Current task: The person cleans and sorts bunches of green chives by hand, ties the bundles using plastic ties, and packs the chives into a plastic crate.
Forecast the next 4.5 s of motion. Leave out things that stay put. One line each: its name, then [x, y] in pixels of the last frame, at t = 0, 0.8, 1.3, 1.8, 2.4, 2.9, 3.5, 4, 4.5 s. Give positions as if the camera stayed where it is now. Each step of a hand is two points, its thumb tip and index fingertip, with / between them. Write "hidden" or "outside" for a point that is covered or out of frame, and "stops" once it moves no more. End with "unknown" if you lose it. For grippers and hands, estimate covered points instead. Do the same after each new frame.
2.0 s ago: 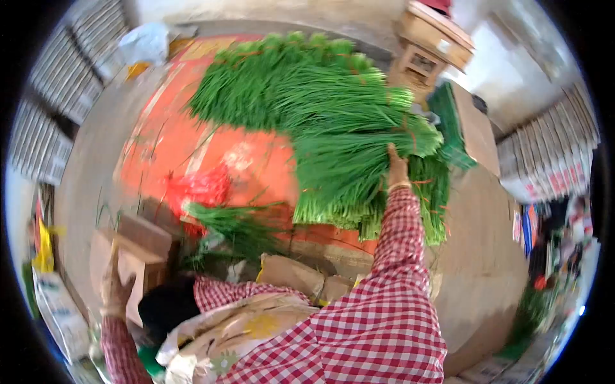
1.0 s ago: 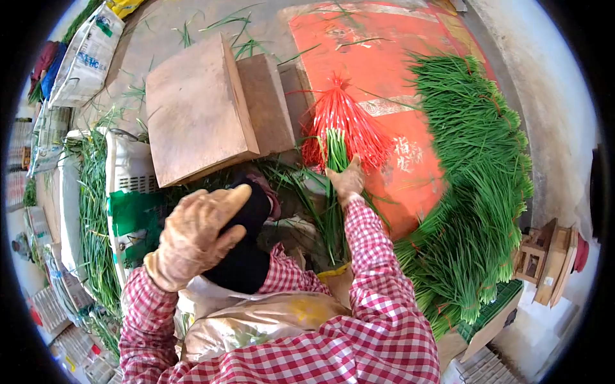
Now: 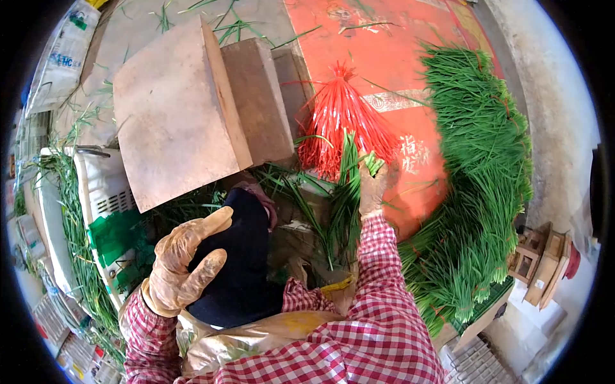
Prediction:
small bunch of trimmed chives: [349, 187] [352, 199] [359, 299] [341, 320] [229, 287] [232, 297] [235, 292] [203, 310] [203, 326]
few loose chive stalks: hidden hidden hidden [307, 219] [307, 219] [307, 219] [309, 214] [325, 219] outside
left hand: [227, 259]/[223, 213] [205, 246]/[201, 208] [335, 332]/[321, 246] [350, 342]/[356, 318] [229, 294]/[239, 289] [222, 298]/[248, 263] [209, 285]/[219, 298] [182, 280]/[202, 286] [174, 311]/[205, 253]
right hand: [359, 163]/[368, 153] [357, 158]/[367, 152] [359, 279]/[357, 258] [350, 189]/[340, 194] [341, 141]/[351, 138] [363, 137]/[359, 142] [328, 251]/[338, 248] [355, 227]/[343, 229] [263, 308]/[254, 266]

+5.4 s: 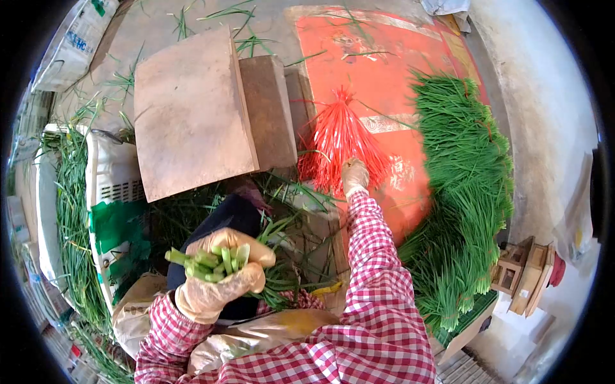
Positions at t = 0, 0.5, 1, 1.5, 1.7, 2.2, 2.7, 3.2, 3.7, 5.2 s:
small bunch of trimmed chives: [235, 269] [236, 275] [241, 283] [274, 266] [296, 262] [276, 246] [212, 232] [331, 191] [259, 94] [200, 84]
red plastic tie: hidden hidden [351, 136] [277, 111] [209, 95] [146, 125] [85, 172] [140, 110] [153, 117] [70, 322]
left hand: [261, 271]/[260, 253] [269, 277]/[248, 284] [281, 286]/[276, 283] [287, 281]/[295, 267] [298, 294]/[306, 273] [263, 287]/[279, 259] [150, 232]/[166, 227] [178, 89]/[167, 92] [206, 157]/[185, 122] [109, 322]/[97, 324]
right hand: [345, 161]/[348, 163] [335, 137]/[344, 140] [347, 132]/[347, 133] [339, 198]/[345, 201] [282, 115]/[283, 111] [171, 112]/[158, 110] [219, 283]/[206, 228] [310, 200]/[308, 188] [252, 126]/[256, 94] [91, 298]/[64, 287]

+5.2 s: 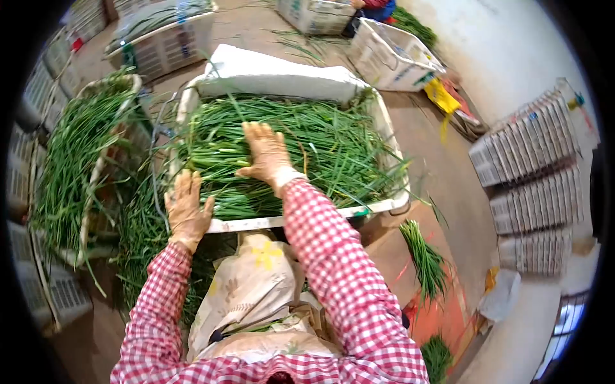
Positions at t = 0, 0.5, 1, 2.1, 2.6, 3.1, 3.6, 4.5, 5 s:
large handful of green chives: [259, 165] [248, 171] [221, 163] [218, 197] [263, 138] [199, 188] [192, 136] [100, 248] [106, 267]
left hand: [209, 199]/[196, 172] [193, 195]/[184, 175] [164, 208]/[158, 198] [145, 215]/[147, 209] [216, 184]/[194, 154] [248, 198]/[241, 144] [229, 182]/[234, 33] [55, 208]/[66, 172] [95, 255]/[98, 256]
right hand: [241, 175]/[248, 125] [234, 183]/[234, 151] [220, 184]/[218, 144] [220, 203]/[209, 182] [246, 137]/[248, 115] [187, 194]/[177, 165] outside [206, 217]/[195, 167] [167, 163]/[182, 165]

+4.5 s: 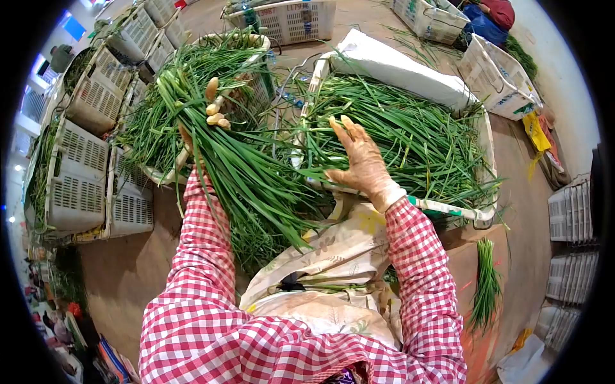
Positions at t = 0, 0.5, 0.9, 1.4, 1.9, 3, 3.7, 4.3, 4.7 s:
large handful of green chives: [226, 158] [224, 178] [225, 185] [236, 199] [186, 203] [181, 216] [313, 279] [319, 277] [334, 282]
thin bunch of green chives: hidden hidden [326, 129] [275, 107] [523, 126] [264, 238] [438, 374] [413, 338] [372, 298]
left hand: [183, 111]/[210, 84] [213, 165]/[221, 164] [213, 165]/[217, 167] [190, 175]/[205, 140] [151, 178]/[159, 152] [132, 186]/[156, 157] [320, 266]/[338, 255] [314, 301]/[330, 261] [326, 299]/[339, 269]
right hand: [335, 167]/[339, 121] [306, 113]/[316, 120] [298, 141]/[318, 134] [312, 63]/[310, 67] [519, 86]/[514, 78] [272, 288]/[263, 280] outside/[463, 383] [427, 312]/[430, 306] [357, 294]/[362, 288]

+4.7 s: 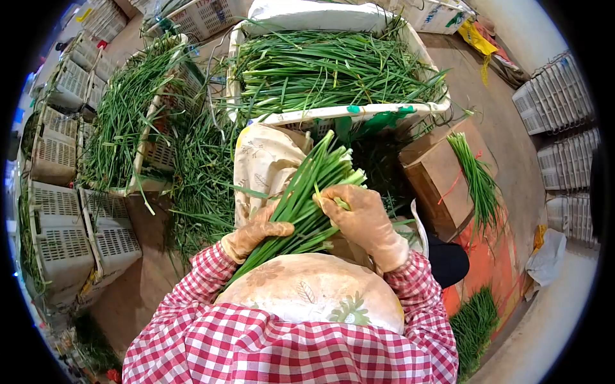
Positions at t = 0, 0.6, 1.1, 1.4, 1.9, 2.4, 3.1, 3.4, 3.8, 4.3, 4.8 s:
large handful of green chives: [298, 206] [291, 188] [284, 190] [284, 187] [282, 185] [290, 190] [252, 208] [250, 204] [246, 203] [230, 191] [248, 184]
thin bunch of green chives: [341, 204] [382, 225] [374, 220] [400, 191] [362, 223] [374, 204] [429, 145] [335, 192] [362, 174] [400, 142] [345, 215]
left hand: [294, 224]/[301, 194] [279, 172]/[293, 174] [264, 203]/[287, 188] [275, 216]/[277, 192] [259, 220]/[264, 198] [259, 230]/[262, 199] [237, 240]/[243, 222] [236, 239]/[245, 227] [230, 231]/[249, 226] [224, 229]/[254, 211] [244, 224]/[265, 201]
right hand: [321, 203]/[327, 198] [363, 198]/[369, 186] [360, 176]/[353, 185] [368, 181]/[374, 161] [336, 181]/[332, 182] [383, 150]/[360, 153] [444, 110]/[440, 104] [311, 148]/[310, 155] [368, 116]/[366, 121] [474, 97]/[460, 89] [303, 192]/[311, 151]

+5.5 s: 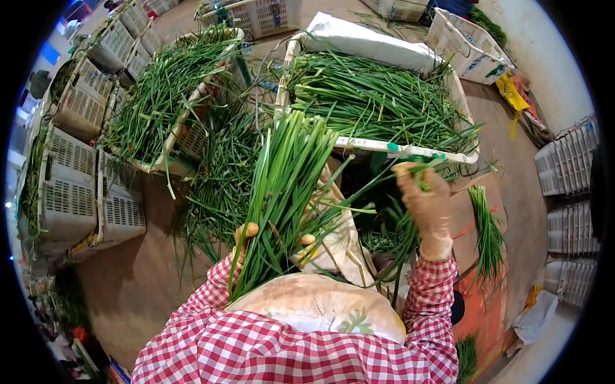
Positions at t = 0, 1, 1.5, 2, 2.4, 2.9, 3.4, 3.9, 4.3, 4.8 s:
large handful of green chives: [282, 197] [299, 218] [303, 222] [301, 220] [306, 221] [303, 224] [300, 220] [351, 218] [343, 223] [331, 220]
thin bunch of green chives: [410, 216] [372, 219] [435, 207] [428, 216] [409, 223] [403, 231] [443, 206] [377, 259] [384, 274] [418, 271]
left hand: [256, 225]/[298, 204] [280, 269]/[288, 228] [257, 265]/[272, 235] [258, 254]/[274, 231] [254, 252]/[272, 233] [243, 252]/[262, 237] [290, 263]/[290, 223] [325, 259]/[342, 210] [301, 237]/[314, 222] [271, 243]/[293, 231]
right hand: [397, 175]/[400, 163] [336, 185]/[338, 160] [415, 168]/[425, 136] [443, 154]/[435, 147] [403, 176]/[396, 181] [376, 197]/[374, 195] [447, 171]/[447, 171] [354, 206]/[341, 192] [383, 225]/[360, 205] [427, 228]/[408, 225]

